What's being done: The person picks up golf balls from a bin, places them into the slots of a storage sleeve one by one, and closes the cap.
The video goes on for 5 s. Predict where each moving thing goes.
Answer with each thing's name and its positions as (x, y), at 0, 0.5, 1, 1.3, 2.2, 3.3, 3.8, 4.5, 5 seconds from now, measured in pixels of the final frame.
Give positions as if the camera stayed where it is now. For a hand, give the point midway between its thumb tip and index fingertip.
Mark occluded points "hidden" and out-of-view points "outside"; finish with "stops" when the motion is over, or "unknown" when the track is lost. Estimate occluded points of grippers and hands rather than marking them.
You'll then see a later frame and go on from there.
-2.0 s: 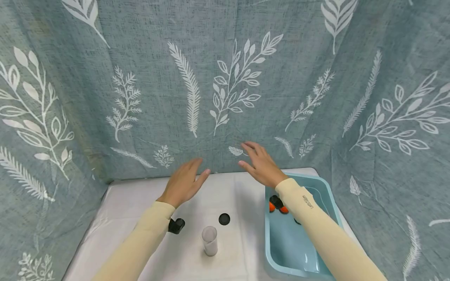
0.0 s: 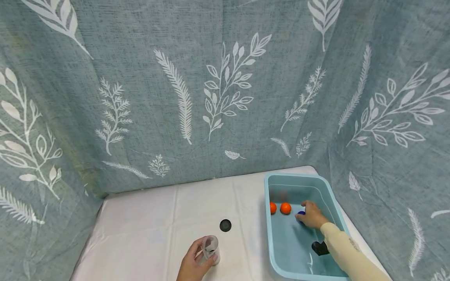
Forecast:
clear plastic tube: (212, 250) (212, 250) (213, 250) (213, 250) (212, 247) (211, 242) (212, 242) (209, 241) (216, 235)
blue golf ball: (301, 215) (300, 215) (300, 213) (297, 210) (290, 190) (214, 204) (208, 222) hidden hidden
left hand: (205, 241) (207, 240) (206, 241) (207, 241) (206, 237) (206, 230) (207, 226) (203, 225) (209, 222)
right hand: (288, 208) (290, 214) (289, 210) (286, 207) (278, 185) (206, 200) (199, 215) (201, 216) (219, 197)

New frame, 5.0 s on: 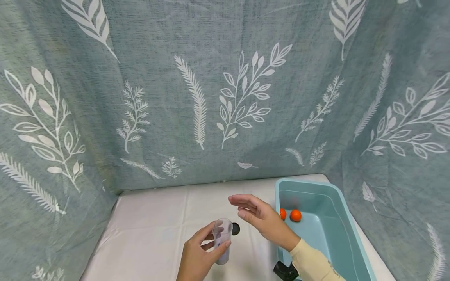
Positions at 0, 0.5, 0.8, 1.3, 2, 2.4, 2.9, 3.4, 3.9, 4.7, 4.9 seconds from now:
clear plastic tube: (222, 240) (220, 239) (220, 239) (214, 244) (213, 249) stops
blue golf ball: hidden (219, 245) (218, 245) (211, 250) (211, 254) stops
orange golf ball: (295, 215) (295, 215) (295, 215) (295, 215) (295, 215) (293, 223) (290, 221) (294, 220) (297, 217) (289, 200) (272, 201)
left hand: (216, 227) (216, 226) (215, 227) (209, 231) (208, 236) stops
right hand: (227, 202) (265, 186) (275, 187) (288, 198) (296, 212) (291, 217) (286, 218) (289, 216) (289, 209) (280, 189) (265, 190)

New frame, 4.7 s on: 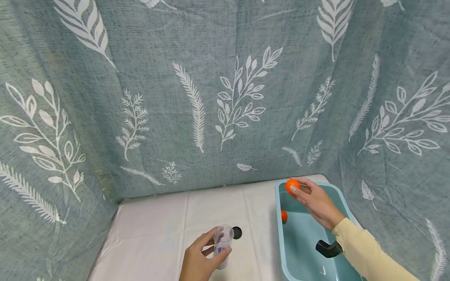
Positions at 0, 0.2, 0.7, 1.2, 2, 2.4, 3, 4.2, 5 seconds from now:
clear plastic tube: (222, 246) (223, 245) (223, 244) (222, 244) (220, 244) (220, 247) (223, 249) (215, 252) (210, 251)
orange golf ball: (292, 187) (279, 187) (241, 202) (221, 220) (219, 237) (218, 242) (220, 249) (202, 247) (196, 244)
left hand: (217, 233) (217, 234) (217, 231) (217, 232) (215, 229) (216, 232) (219, 235) (211, 238) (206, 239)
right hand: (279, 182) (266, 184) (229, 197) (213, 215) (213, 221) (214, 223) (249, 200) (278, 200) (275, 212)

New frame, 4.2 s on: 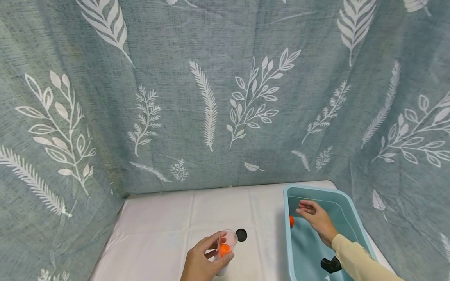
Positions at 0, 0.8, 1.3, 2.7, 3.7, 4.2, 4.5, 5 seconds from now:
orange golf ball: (291, 221) (291, 221) (292, 220) (302, 209) (278, 197) (258, 202) (244, 210) (231, 227)
right hand: (286, 202) (282, 214) (279, 219) (288, 204) (265, 192) (244, 198) (232, 207) (219, 222)

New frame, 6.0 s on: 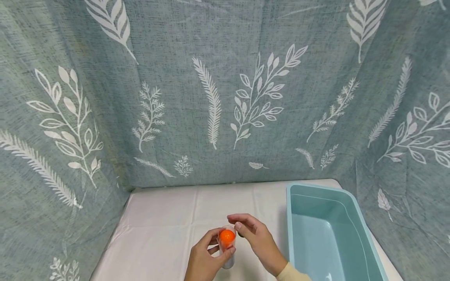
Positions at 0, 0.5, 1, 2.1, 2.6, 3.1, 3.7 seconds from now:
clear plastic tube: (227, 247) (224, 252) (226, 262) (226, 266) stops
orange golf ball: (226, 237) (224, 243) (226, 252) (227, 260) stops
black round cap: (241, 234) (241, 234) (241, 234) (241, 234) (231, 227) (221, 219) (221, 223)
left hand: (223, 235) (219, 240) (221, 249) (221, 257) stops
right hand: (224, 217) (221, 218) (222, 215) (230, 233) (226, 231) (213, 221) (207, 220)

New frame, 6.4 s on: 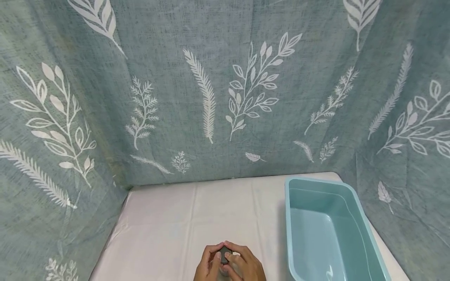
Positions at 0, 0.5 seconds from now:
right hand: (216, 264) (217, 253)

